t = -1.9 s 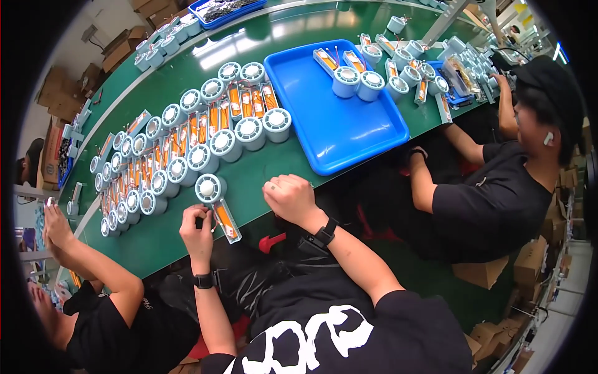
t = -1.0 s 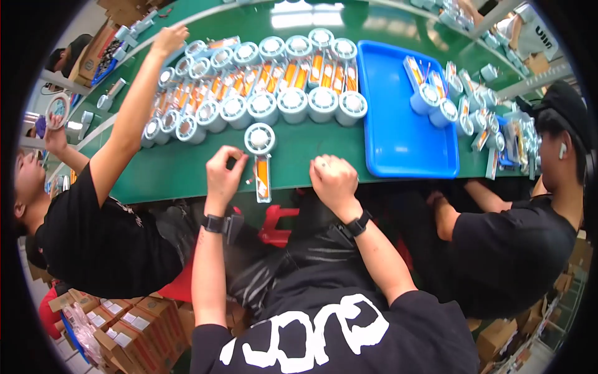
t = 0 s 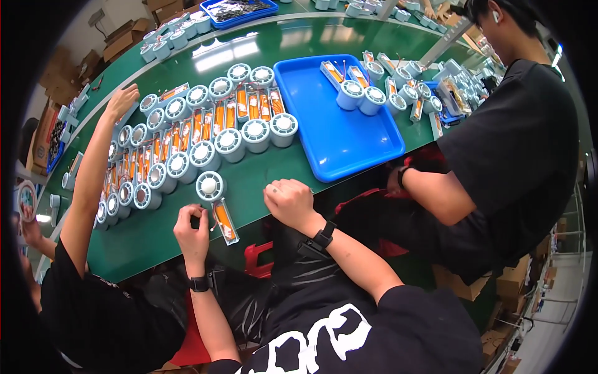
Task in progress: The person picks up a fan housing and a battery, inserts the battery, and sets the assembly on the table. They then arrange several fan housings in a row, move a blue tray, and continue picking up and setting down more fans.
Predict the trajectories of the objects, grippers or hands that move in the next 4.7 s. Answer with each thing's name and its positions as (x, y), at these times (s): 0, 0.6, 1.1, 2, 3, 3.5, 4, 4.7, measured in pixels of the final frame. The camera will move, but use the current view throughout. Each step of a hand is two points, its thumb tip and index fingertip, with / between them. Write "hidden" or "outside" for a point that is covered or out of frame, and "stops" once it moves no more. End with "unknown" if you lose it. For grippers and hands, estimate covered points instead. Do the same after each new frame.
light blue fan housing with orange battery: (162, 98) (162, 98) (162, 98) (162, 98) (162, 98) (162, 98) (162, 98) (251, 58)
right hand: (267, 191)/(275, 195) outside outside (245, 193)/(266, 188) (249, 190)/(269, 188) (249, 189)/(270, 189) (248, 189)/(268, 189) (244, 67)/(244, 61)

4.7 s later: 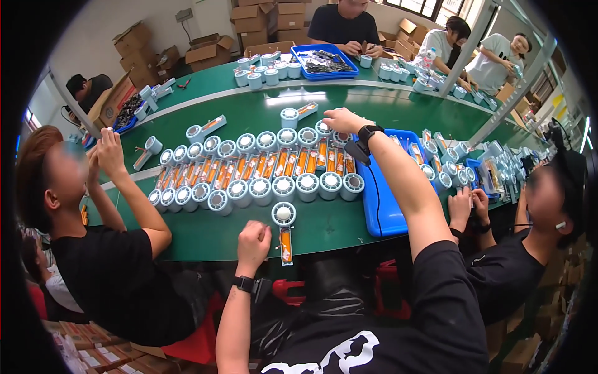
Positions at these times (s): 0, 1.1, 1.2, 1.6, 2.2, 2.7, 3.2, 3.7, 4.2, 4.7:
light blue fan housing with orange battery: (333, 118) (361, 117) (361, 118) (367, 126) hidden hidden hidden hidden hidden (394, 154)
light blue fan housing with orange battery: (297, 115) (297, 115) (297, 115) (297, 115) (297, 115) (349, 110) (370, 139) (375, 164) stops
light blue fan housing with orange battery: (204, 129) (204, 129) (204, 129) (204, 129) (204, 129) (204, 129) (204, 129) (204, 129) (282, 114) (343, 126)
left hand: (268, 228)/(259, 236) (265, 230)/(258, 238) (266, 231)/(258, 239) (265, 232)/(258, 239) (266, 230)/(259, 238) (265, 239)/(259, 247) (265, 235)/(259, 242) (269, 232)/(261, 239) (271, 242)/(267, 244) (264, 233)/(256, 239)
right hand: (324, 123)/(323, 117) (358, 119)/(358, 107) (358, 122)/(358, 109) (376, 132)/(360, 120) (380, 154)/(367, 145) (346, 125)/(344, 111) (378, 162)/(362, 144) (379, 166)/(363, 155) (273, 127)/(276, 121) (308, 184)/(305, 151)

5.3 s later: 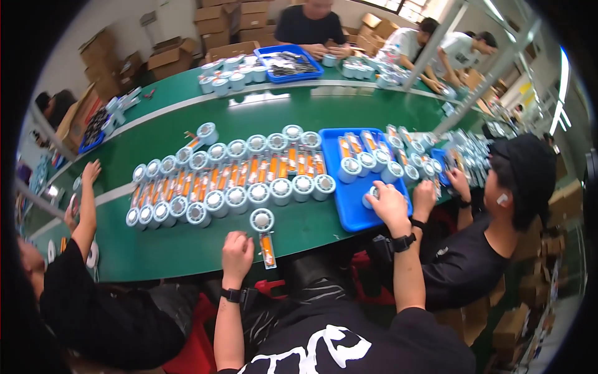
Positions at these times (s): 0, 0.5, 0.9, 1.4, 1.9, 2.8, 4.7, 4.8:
light blue fan housing with orange battery: (362, 155) (362, 155) (362, 155) (362, 155) (362, 155) (362, 154) (269, 226) (273, 223)
light blue fan housing with orange battery: (376, 197) (368, 196) (328, 223) (255, 245) (115, 210) (130, 212) hidden hidden
left hand: (251, 240)/(245, 246) (252, 238)/(245, 246) (250, 246)/(240, 239) (271, 275)/(234, 254) (111, 218)/(111, 220) (122, 206)/(121, 200) (276, 246)/(262, 224) (279, 244)/(263, 221)
right hand: (370, 198)/(378, 184) (362, 212)/(363, 189) (331, 254)/(318, 237) (271, 284)/(244, 278) (341, 219)/(336, 204) (373, 173)/(365, 151) (277, 269)/(268, 253) (281, 266)/(274, 249)

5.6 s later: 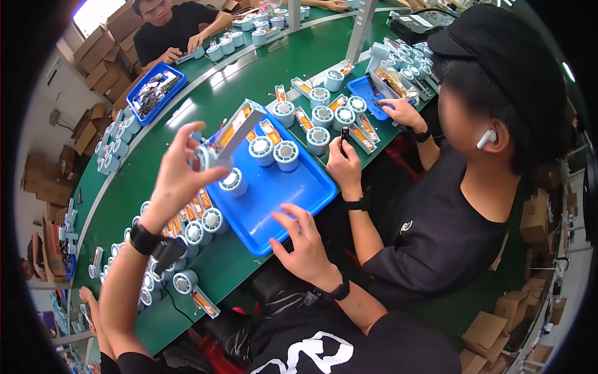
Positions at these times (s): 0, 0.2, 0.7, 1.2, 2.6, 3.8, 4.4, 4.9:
light blue fan housing with orange battery: (224, 142) (226, 94) (287, 85) (305, 85) (292, 82) (306, 95) stops
left hand: (220, 170)/(205, 125) (214, 110)/(222, 63) (280, 90)/(299, 70) (306, 88)/(317, 72) (294, 67)/(277, 72) (257, 137)/(258, 122) (186, 319)/(187, 315) (162, 295)/(161, 290)
right hand: (274, 240)/(276, 214) (287, 255)/(287, 236) (314, 280)/(316, 263) (314, 277)/(314, 262) (309, 281)/(306, 270) (317, 284)/(313, 275) (253, 288)/(244, 282) (267, 203)/(269, 185)

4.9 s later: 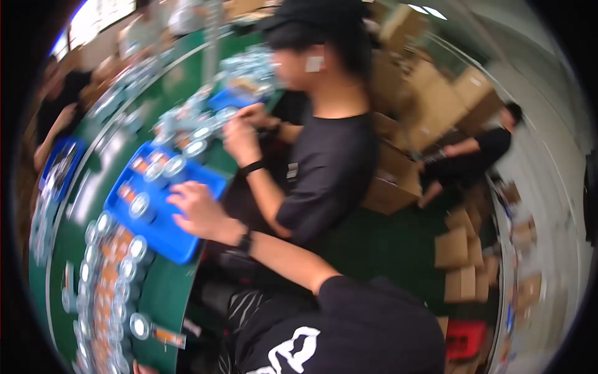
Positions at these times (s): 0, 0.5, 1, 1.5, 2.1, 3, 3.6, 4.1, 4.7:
light blue fan housing with orange battery: (136, 202) (136, 202) (136, 202) (136, 202) (136, 202) outside outside outside outside
pair of light blue fan housings: (161, 169) (149, 173) (153, 177) (156, 169) (221, 191) (227, 282) (217, 326) (221, 323) (229, 310)
left hand: (139, 368)/(136, 364) (136, 363)/(134, 361) (142, 364)/(140, 362) (145, 361)/(145, 358) (165, 237)/(146, 218) outside outside outside outside
right hand: (171, 220)/(166, 203) (147, 197)/(141, 168) (148, 204)/(145, 172) (156, 189)/(161, 166) (257, 177)/(231, 173) (259, 264)/(227, 268) (240, 307)/(218, 317) (243, 304)/(220, 314) (248, 285)/(224, 307)

